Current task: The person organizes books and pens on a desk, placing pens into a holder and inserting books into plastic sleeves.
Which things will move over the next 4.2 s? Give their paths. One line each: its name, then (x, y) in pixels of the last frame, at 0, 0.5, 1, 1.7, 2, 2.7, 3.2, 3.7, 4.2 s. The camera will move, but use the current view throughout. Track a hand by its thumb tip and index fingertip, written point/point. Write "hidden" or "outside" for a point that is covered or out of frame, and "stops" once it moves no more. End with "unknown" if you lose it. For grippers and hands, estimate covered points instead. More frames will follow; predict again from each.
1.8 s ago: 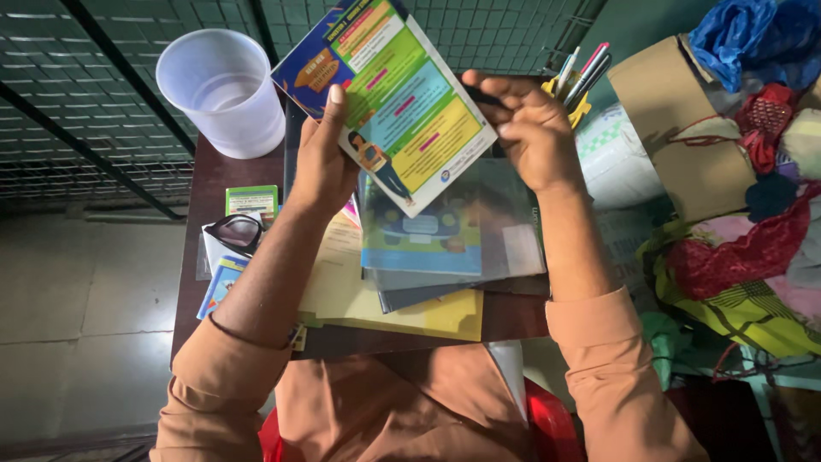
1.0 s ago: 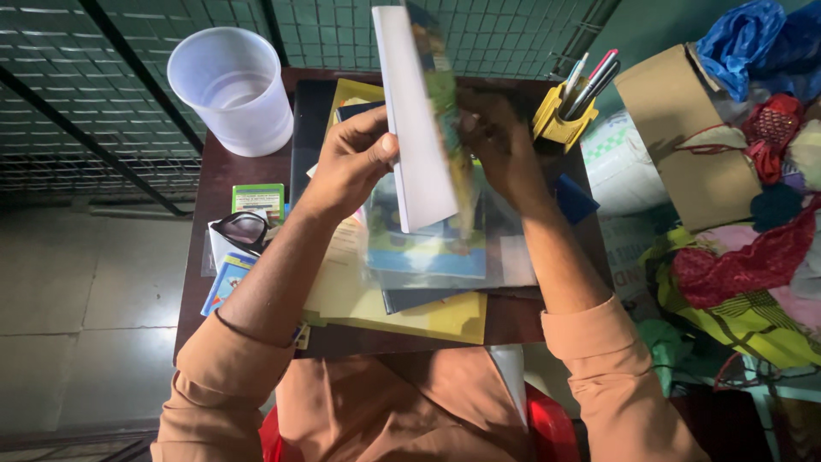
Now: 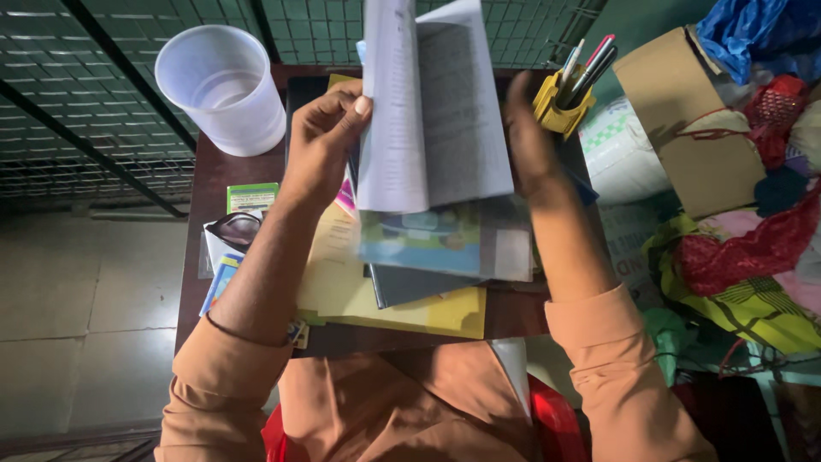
left hand: (363, 105)/(362, 127) (349, 115)/(353, 128) (360, 114)/(363, 114) (341, 107)/(357, 106) (341, 108)/(356, 110) (352, 109)/(362, 111) (417, 161)/(417, 138) (388, 121)/(386, 90) (390, 123)/(382, 90)
right hand: (516, 92)/(465, 109) (495, 95)/(474, 84) (501, 96)/(478, 94) (540, 76)/(467, 87) (539, 77)/(465, 89) (545, 76)/(459, 86) (530, 82)/(460, 87) (487, 99)/(472, 91) (481, 100)/(465, 90)

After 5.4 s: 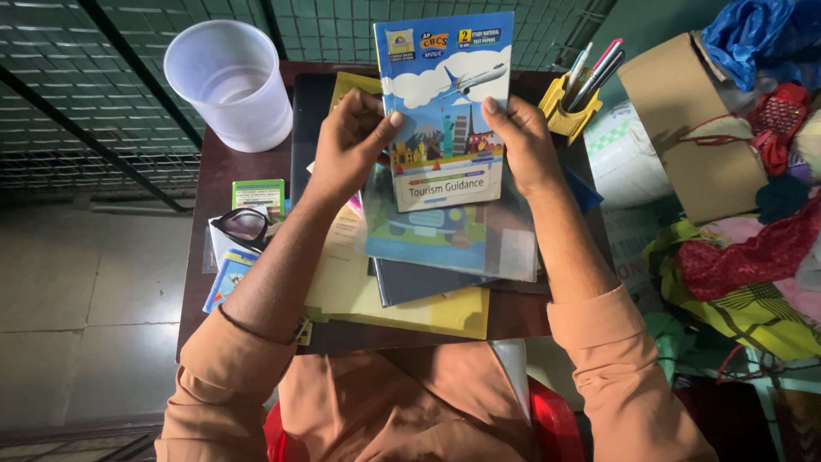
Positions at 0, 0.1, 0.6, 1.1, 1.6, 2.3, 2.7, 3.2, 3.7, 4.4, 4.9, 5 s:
Tourism Guidance book: (444, 113) (445, 113) (441, 113) (448, 130) (460, 161) (463, 164) (466, 116) (446, 118) (444, 112) (481, 82) (513, 75) (519, 72)
clear plastic sleeve: (453, 223) (453, 223) (453, 223) (453, 223) (453, 223) (453, 223) (453, 223) (453, 223) (453, 223) (453, 223) (451, 204) (448, 195)
left hand: (397, 117)/(387, 116) (395, 116)/(387, 118) (397, 122)/(399, 97) (405, 128)/(413, 101) (419, 148)/(434, 121) (421, 152)/(438, 137) (404, 122)/(401, 108) (380, 105)/(361, 82) (395, 125)/(377, 105) (341, 85)/(380, 105) (415, 175)/(405, 112) (391, 147)/(390, 107)
right hand: (490, 103)/(472, 107) (496, 98)/(472, 103) (493, 98)/(471, 90) (426, 171)/(413, 115) (478, 111)/(492, 64) (495, 100)/(504, 75) (568, 73)/(560, 84) (518, 97)/(520, 102) (492, 100)/(496, 85) (550, 79)/(554, 62) (581, 73)/(560, 47) (581, 74)/(559, 49)

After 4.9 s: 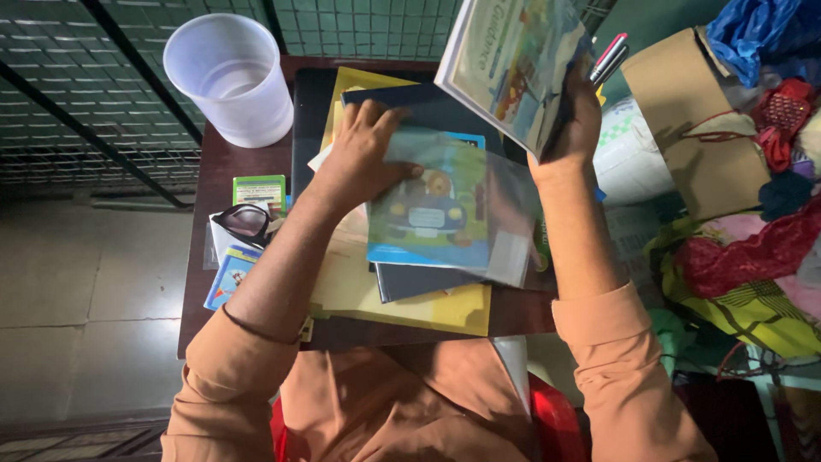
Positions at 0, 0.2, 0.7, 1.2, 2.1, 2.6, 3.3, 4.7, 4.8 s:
Tourism Guidance book: (516, 71) (522, 67) (532, 69) (557, 65) (486, 77) (445, 141) (443, 146) (448, 161) (448, 161)
blue Classmate notebook with cartoon car: (428, 199) (428, 199) (428, 199) (428, 199) (428, 199) (428, 199) (428, 199) (428, 199) (407, 251)
clear plastic sleeve: (452, 205) (449, 196) (445, 192) (431, 87) (402, 108) (455, 98) stops
dark green notebook: (540, 244) (540, 244) (540, 244) (540, 244) (540, 244) (540, 244) (540, 244) (540, 244) (552, 263)
left hand: (415, 172)/(405, 108) (391, 143)/(391, 102) (405, 175)/(395, 132) (351, 86)/(352, 99) (374, 116)/(368, 105) (349, 103)/(351, 98) (333, 81)/(338, 80) (344, 238)/(331, 216) (346, 237)/(335, 214)
right hand: (585, 70)/(564, 42) (585, 70)/(563, 45) (588, 68)/(564, 54) (591, 68)/(564, 71) (561, 69)/(542, 55) (488, 106)/(489, 108) (482, 115)/(495, 100) (444, 298)/(425, 236) (440, 296)/(421, 239)

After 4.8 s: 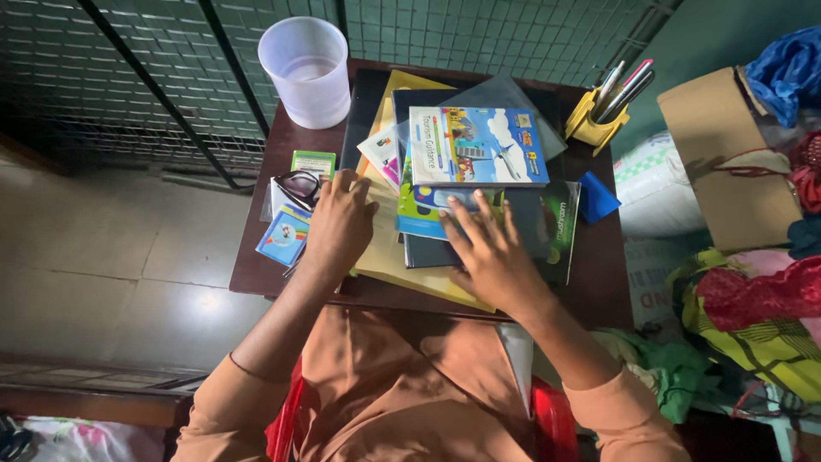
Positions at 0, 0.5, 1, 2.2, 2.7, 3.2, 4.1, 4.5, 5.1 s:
Tourism Guidance book: (477, 146) (459, 151) (446, 167) (438, 170) (441, 183) (454, 197) (459, 204) (454, 208) (464, 203)
blue Classmate notebook with cartoon car: (430, 208) (404, 208) (391, 225) (390, 251) (390, 251) (390, 251) (395, 188) (399, 195) (420, 221)
clear plastic sleeve: (494, 95) (490, 106) (487, 113) (462, 120) (462, 120) (462, 120) (422, 150) (428, 129) (447, 127)
dark navy book: (436, 253) (507, 225) (489, 240) (398, 143) stops
yellow folder: (387, 257) (390, 266) (393, 280) (420, 297) stops
dark green notebook: (557, 231) (550, 238) (537, 251) hidden (511, 290) stops
white booklet with pink print: (382, 154) (377, 138) (369, 145) (359, 150) stops
left hand: (374, 206)/(367, 183) (363, 191)/(370, 185) (361, 182)/(367, 175) (423, 202)/(420, 194) (405, 154)/(395, 164) (418, 195)/(409, 169) (410, 230)/(394, 188) (411, 237)/(395, 196) (387, 237)/(373, 202)
right hand: (452, 272)/(443, 215) (436, 240)/(420, 211) (416, 271)/(402, 235) (495, 231)/(503, 210) (483, 238)/(489, 223) (503, 227)/(511, 213) (486, 224)/(513, 193) (482, 224)/(507, 192) (530, 222)/(529, 210)

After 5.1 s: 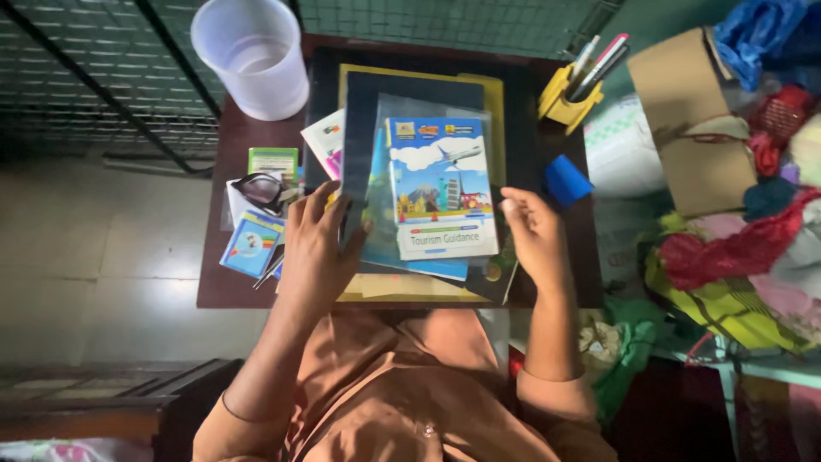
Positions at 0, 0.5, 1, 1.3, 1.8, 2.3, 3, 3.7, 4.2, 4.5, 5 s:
Tourism Guidance book: (441, 187) (459, 162) (478, 157) (487, 159) (479, 159) (484, 155) (429, 75) (433, 273) (467, 113) (469, 106) (375, 138)
blue Classmate notebook with cartoon car: (384, 205) (384, 205) (384, 205) (384, 205) (394, 168) (344, 131) (421, 170) (426, 183) (455, 158) (450, 155) (468, 137)
clear plastic sleeve: (417, 110) (430, 134) (420, 161) (443, 226) stops
left hand: (364, 228)/(347, 192) (374, 198)/(377, 177) (405, 224)/(383, 174) (407, 219)/(362, 174) (401, 191)/(382, 172) (302, 157)/(285, 129) (386, 184)/(371, 147) (388, 205)/(379, 168) (401, 180)/(376, 149) (390, 176)/(395, 168) (386, 168)/(384, 153)
right hand: (508, 203)/(506, 190) (489, 183)/(505, 181) (518, 165)/(526, 159) (521, 169)/(535, 164) (508, 173)/(521, 169) (520, 175)/(537, 162) (500, 184)/(498, 167) (509, 142)/(520, 94) (477, 172)/(487, 149) (470, 174)/(473, 162) (504, 160)/(509, 156)

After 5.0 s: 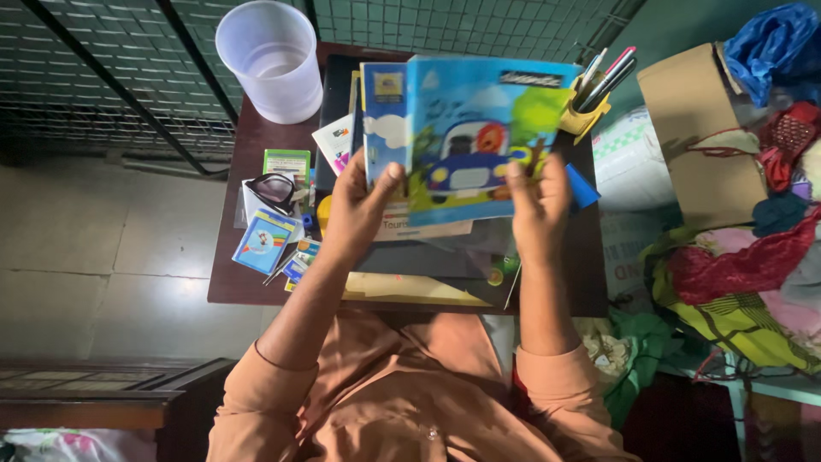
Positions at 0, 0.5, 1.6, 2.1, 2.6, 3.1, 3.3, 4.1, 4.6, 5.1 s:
Tourism Guidance book: (389, 139) (376, 129) (471, 218) (452, 223) (496, 154) stops
blue Classmate notebook with cartoon car: (481, 139) (459, 150) (497, 138) (466, 154) (455, 156) (440, 158) (441, 155) (433, 156) stops
clear plastic sleeve: (455, 239) (455, 239) (455, 239) (455, 239) (455, 239) (471, 235) (496, 166) (410, 169) (431, 167) (406, 176)
left hand: (398, 168)/(396, 153) (390, 166)/(398, 149) (327, 144)/(327, 122) (382, 192)/(363, 162) (392, 198)/(360, 162) (448, 229)/(443, 182) (453, 230)/(456, 189) (405, 188)/(419, 173) (325, 156)/(319, 138) (405, 188)/(401, 140)
right hand: (515, 163)/(520, 159) (495, 169)/(503, 156) (528, 162)/(537, 146) (491, 166)/(505, 148) (485, 178)/(516, 159) (504, 168)/(509, 151) (525, 157)/(531, 144) (422, 210)/(435, 209) (575, 142)/(594, 117) (460, 184)/(458, 154)

